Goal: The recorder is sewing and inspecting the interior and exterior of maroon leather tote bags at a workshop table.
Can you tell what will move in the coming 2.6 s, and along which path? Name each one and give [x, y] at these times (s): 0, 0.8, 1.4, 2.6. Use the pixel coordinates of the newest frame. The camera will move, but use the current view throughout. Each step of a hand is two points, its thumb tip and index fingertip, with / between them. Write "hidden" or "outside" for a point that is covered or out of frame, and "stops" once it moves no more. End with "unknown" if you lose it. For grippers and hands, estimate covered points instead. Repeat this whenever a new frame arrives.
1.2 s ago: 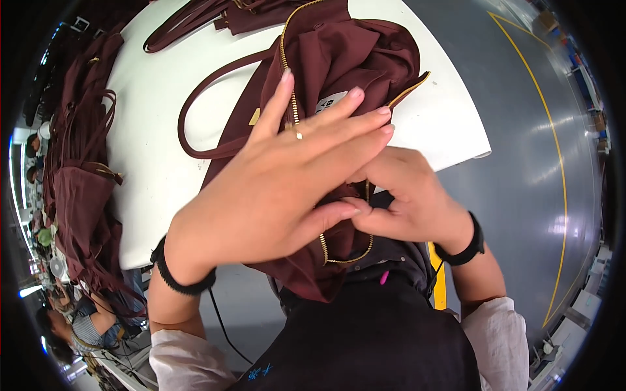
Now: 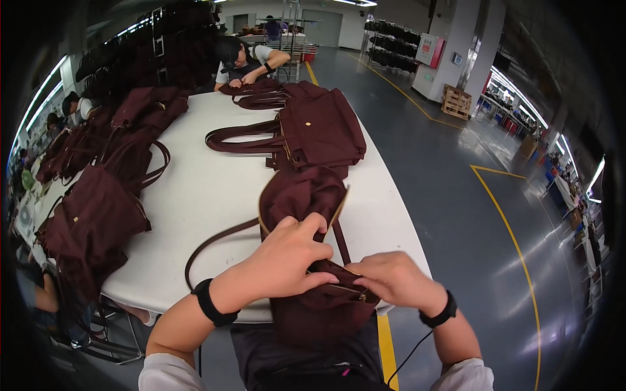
maroon tote bag with gold zipper: [313, 249] [293, 258] [301, 256] [298, 251]
left hand: [331, 286]/[325, 263] [335, 270]/[334, 259] stops
right hand: [361, 284]/[351, 271] [364, 259]/[357, 252] [357, 255]/[352, 249] [355, 267]/[356, 259]

